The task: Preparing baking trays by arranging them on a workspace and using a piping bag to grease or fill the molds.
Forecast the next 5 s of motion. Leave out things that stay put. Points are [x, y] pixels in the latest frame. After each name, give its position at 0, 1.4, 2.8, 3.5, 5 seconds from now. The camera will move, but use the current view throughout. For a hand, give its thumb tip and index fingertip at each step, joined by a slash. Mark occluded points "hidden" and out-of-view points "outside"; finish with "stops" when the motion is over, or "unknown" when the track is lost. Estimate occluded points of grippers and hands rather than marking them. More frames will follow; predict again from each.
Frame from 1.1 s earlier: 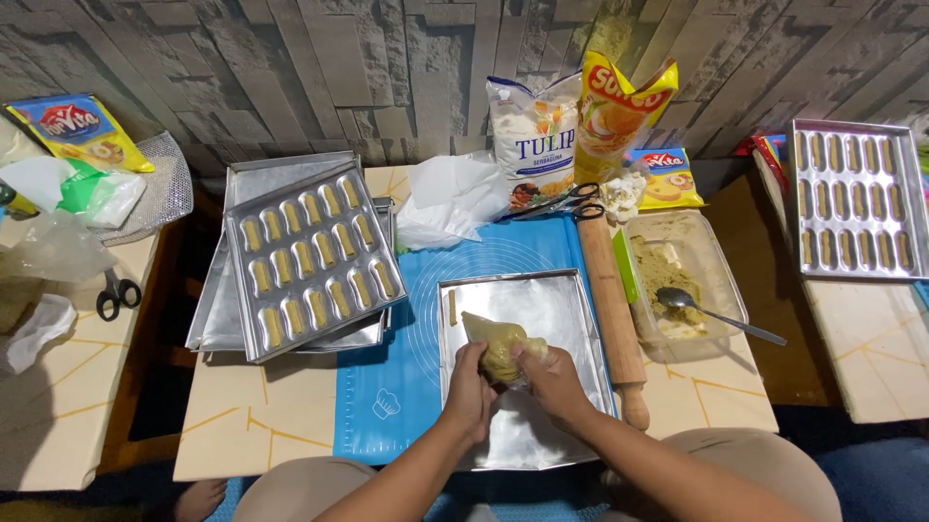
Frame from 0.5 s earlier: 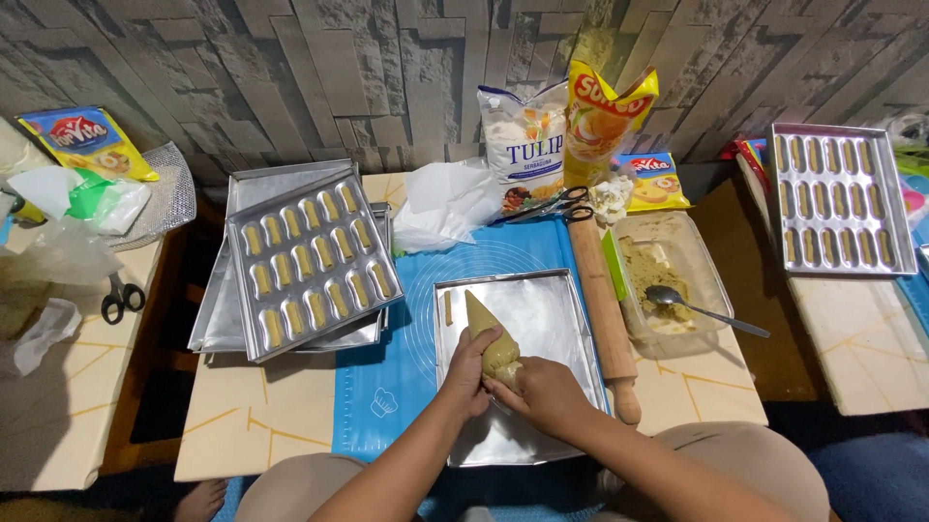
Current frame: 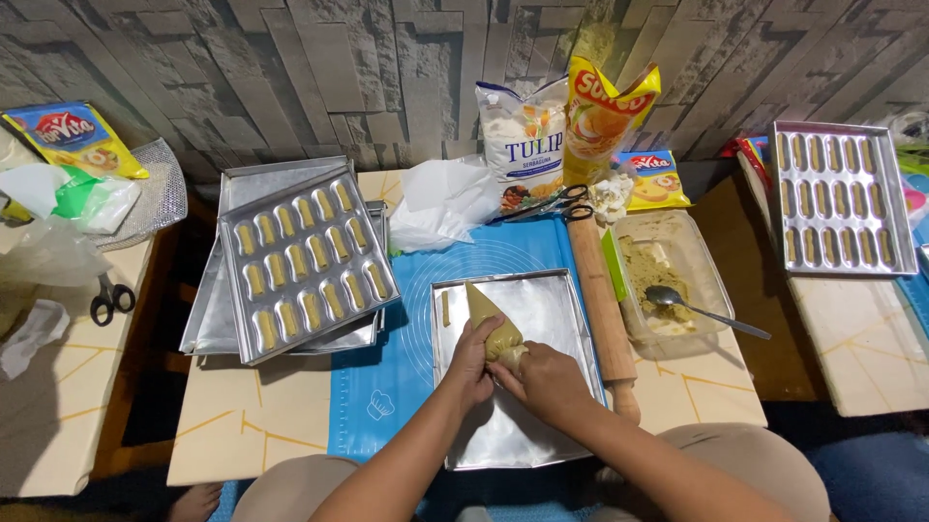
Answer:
left hand: [502, 314]/[494, 319] [488, 310]/[493, 328] [488, 315]/[493, 330] [489, 322]/[494, 335] [489, 333]/[489, 342]
right hand: [494, 371]/[513, 366] [487, 369]/[511, 377] [488, 368]/[512, 379] [489, 372]/[515, 386] [495, 384]/[502, 380]

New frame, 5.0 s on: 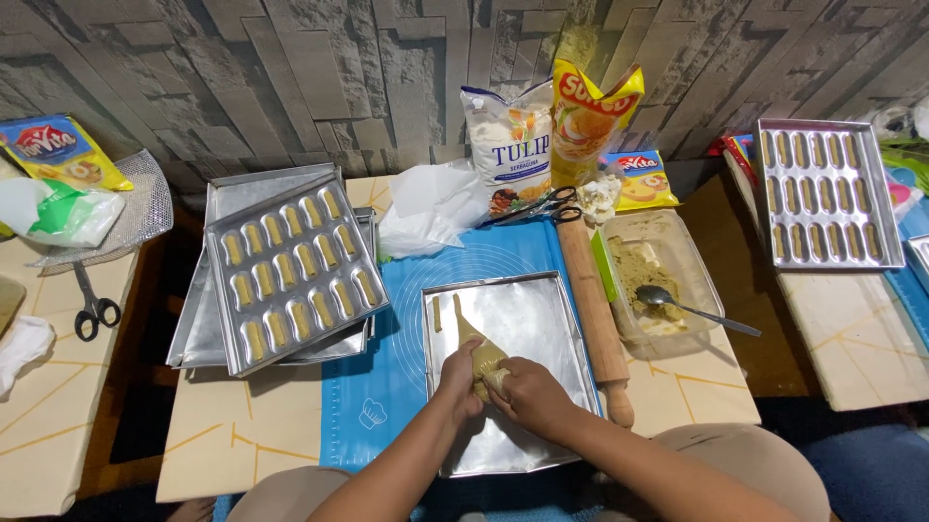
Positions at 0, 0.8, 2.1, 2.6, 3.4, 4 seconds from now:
dough-filled piping bag: [485, 355] [486, 360] [487, 364] [490, 362] [510, 340] [510, 340]
left hand: [481, 338]/[482, 348] [481, 345]/[481, 353] [482, 347]/[482, 352] [476, 341]/[491, 352] [478, 357]/[492, 347] [483, 360]/[499, 352]
right hand: [487, 390]/[495, 385] [489, 397]/[496, 389] [490, 395]/[503, 394] [495, 377]/[504, 386] [532, 327]/[527, 330] [526, 324]/[520, 324]

